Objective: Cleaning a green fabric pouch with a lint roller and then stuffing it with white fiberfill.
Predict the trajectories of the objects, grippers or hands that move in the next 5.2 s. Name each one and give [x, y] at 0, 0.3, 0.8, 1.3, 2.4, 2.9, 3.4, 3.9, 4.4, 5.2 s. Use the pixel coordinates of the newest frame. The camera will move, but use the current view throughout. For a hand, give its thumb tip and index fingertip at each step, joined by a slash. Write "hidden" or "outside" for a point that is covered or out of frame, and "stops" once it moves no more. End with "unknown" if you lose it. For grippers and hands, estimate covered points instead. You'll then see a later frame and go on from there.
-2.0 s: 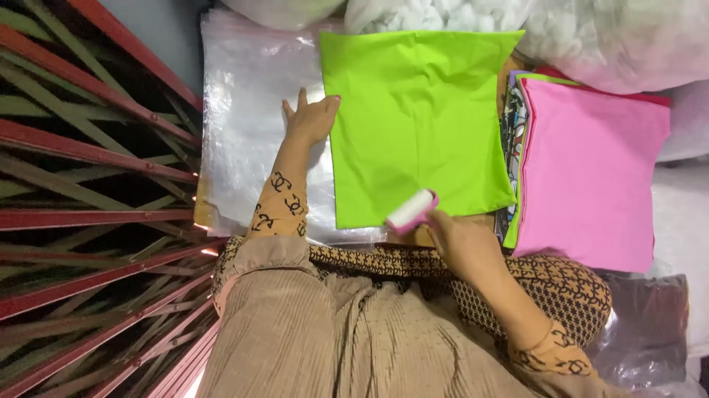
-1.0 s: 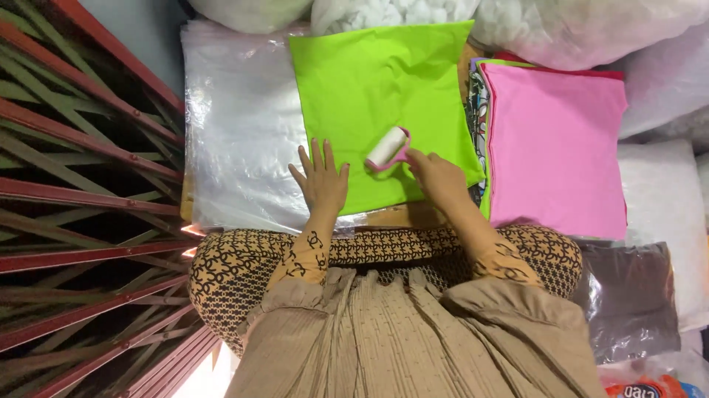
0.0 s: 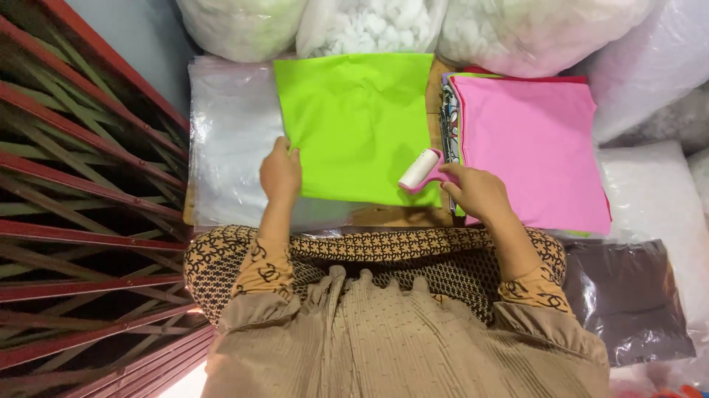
lime green fabric pouch: [358, 128] [343, 138] [338, 136] [338, 136] [355, 43] [327, 141] [318, 148] stops
pink lint roller: [424, 171] [410, 160] [379, 146] [374, 191] outside [395, 168] [354, 140] [331, 140] [377, 132] [343, 134]
left hand: [296, 154]/[289, 150] [275, 157]/[253, 135] [303, 205]/[300, 159] [327, 206]/[315, 160] outside/[263, 2] [244, 128]/[236, 114] [342, 185]/[313, 141] [316, 196]/[294, 151] [326, 191]/[317, 155] [317, 197]/[319, 172]
right hand: [445, 184]/[442, 170] [430, 174]/[428, 159] [405, 150]/[395, 140] [399, 196]/[390, 188] [477, 46]/[493, 42] [395, 203]/[406, 203] [370, 150]/[373, 144] [349, 150]/[349, 142] [401, 135]/[399, 127] [365, 119]/[359, 115]

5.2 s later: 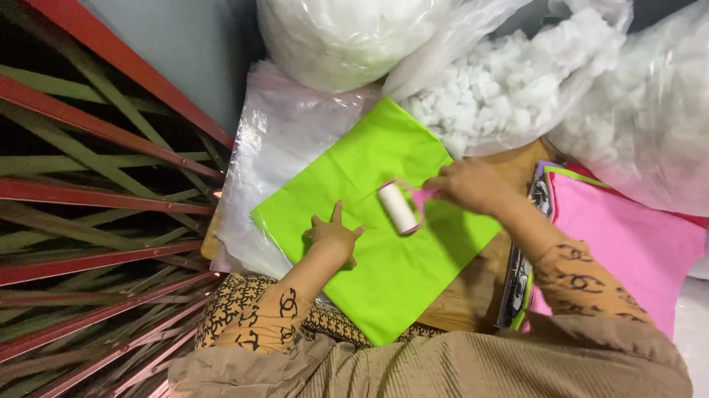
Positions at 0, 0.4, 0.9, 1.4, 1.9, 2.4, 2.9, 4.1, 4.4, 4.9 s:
pink lint roller: [403, 206] [377, 206] [337, 191] [328, 183] [371, 131] [365, 137] [346, 129] [441, 204] [401, 237] [383, 188]
left hand: [351, 265]/[360, 230] [332, 245]/[313, 193] [335, 256]/[310, 203] [308, 262]/[304, 211] [353, 228]/[328, 186] [339, 261]/[351, 215] [335, 263]/[345, 216] [338, 263]/[330, 201] [344, 263]/[339, 200] [343, 253]/[334, 193]
right hand: [435, 198]/[428, 189] [400, 199]/[399, 187] [359, 182]/[357, 172] [350, 172]/[347, 162] [398, 118]/[394, 106] [385, 126]/[383, 114] [368, 120]/[370, 110] [465, 200]/[472, 190] [432, 237]/[427, 230] [410, 189]/[409, 176]

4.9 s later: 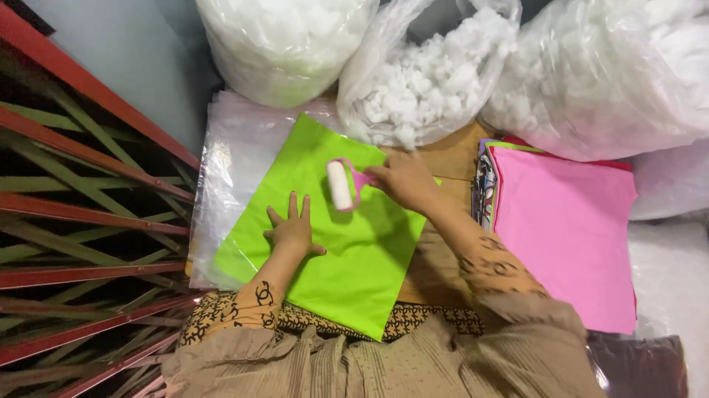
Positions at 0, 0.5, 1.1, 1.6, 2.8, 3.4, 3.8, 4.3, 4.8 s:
lime green fabric pouch: [330, 227] [330, 227] [330, 227] [349, 219] [372, 214] stops
pink lint roller: [346, 184] [359, 218] [376, 242] [418, 195] [343, 220] [310, 221] [373, 299] [353, 302] [387, 307]
left hand: [322, 252]/[305, 199] [321, 256]/[305, 200] [337, 238]/[337, 198] [352, 234]/[345, 195] [303, 202]/[306, 193] [288, 196]/[299, 172] [313, 208]/[316, 188] [309, 227]/[305, 207] [319, 235]/[305, 215]
right hand: [369, 179]/[366, 169] [389, 214]/[382, 206] [404, 245]/[398, 237] [424, 218]/[430, 216] [362, 238]/[360, 220] [328, 243]/[328, 220] [389, 315]/[387, 294] [383, 325]/[369, 302] [414, 323]/[399, 302]

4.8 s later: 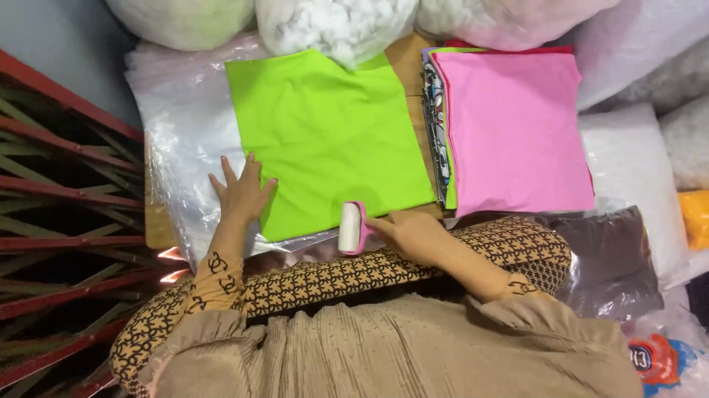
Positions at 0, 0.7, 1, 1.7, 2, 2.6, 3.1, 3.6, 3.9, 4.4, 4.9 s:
pink lint roller: [356, 228] [406, 171] [360, 154] [378, 123] [336, 106] [330, 143] [361, 186] [377, 153] [271, 149] [254, 88] [339, 125]
left hand: [275, 178]/[258, 164] [300, 182]/[273, 165] [297, 171]/[272, 155] [280, 158]/[255, 143] [289, 131]/[271, 118] [296, 135]/[280, 121] [317, 177]/[298, 159] [353, 194]/[339, 168] [361, 182]/[351, 157] [336, 163]/[325, 154] [271, 150]/[263, 143]
right hand: [385, 236]/[366, 220] [435, 179]/[420, 165] [387, 163]/[375, 150] [406, 126]/[393, 120] [369, 110]/[351, 101] [361, 151]/[343, 143] [391, 193]/[371, 179] [418, 153]/[405, 142] [300, 131]/[291, 122] [287, 74]/[274, 63] [374, 133]/[367, 119]

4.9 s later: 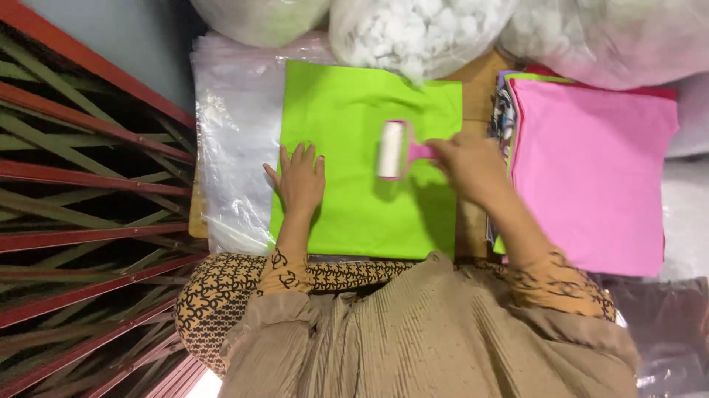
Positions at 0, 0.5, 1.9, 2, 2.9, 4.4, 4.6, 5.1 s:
lime green fabric pouch: [368, 164] [368, 164] [368, 164] [368, 164] [369, 160] [392, 146] [398, 160] [394, 155]
pink lint roller: [398, 150] [409, 202] [478, 86] [482, 76] [481, 83] stops
left hand: [321, 159]/[313, 148] [298, 161]/[301, 164] [426, 151]/[416, 129] [424, 152]/[415, 131] [405, 264]/[399, 224] [361, 190]/[361, 177] [388, 207]/[392, 198] [401, 211]/[407, 206]
right hand: [433, 163]/[428, 146] [437, 220]/[435, 206] [484, 123]/[496, 100] [490, 115]/[512, 88] [434, 213]/[440, 221] [491, 183]/[495, 164] [403, 202]/[399, 188] [404, 209]/[401, 202]

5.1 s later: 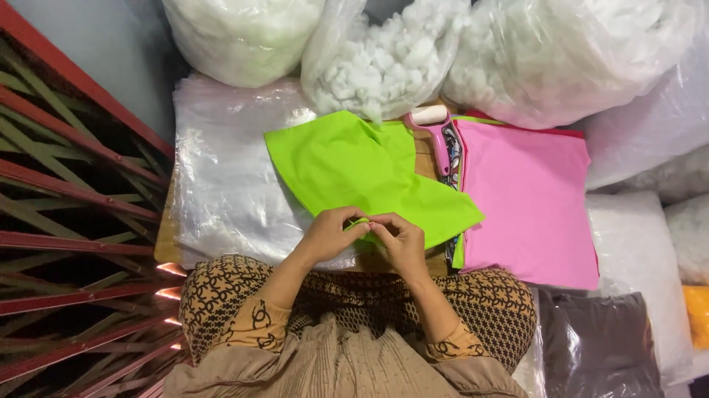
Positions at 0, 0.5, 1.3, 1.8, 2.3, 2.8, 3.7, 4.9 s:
lime green fabric pouch: [360, 177] [357, 161] [365, 173] [359, 119] [291, 140] [436, 197] [342, 236] [342, 236]
small magenta cloth: hidden [364, 190] [364, 190] [364, 190] [364, 190] [364, 190] [364, 190] [325, 104]
left hand: [367, 224]/[372, 221] [312, 177]/[315, 179] [295, 187]/[312, 187] [227, 94]/[220, 90] [171, 144]/[145, 92] [331, 165]/[337, 165] [276, 144]/[272, 118] [314, 204]/[309, 193]
right hand: [370, 224]/[367, 218] [413, 206]/[410, 203] [466, 187]/[482, 178] [513, 121]/[516, 122] [467, 115]/[465, 114] [511, 180]/[517, 166] [297, 139]/[289, 135] [347, 136]/[352, 132]

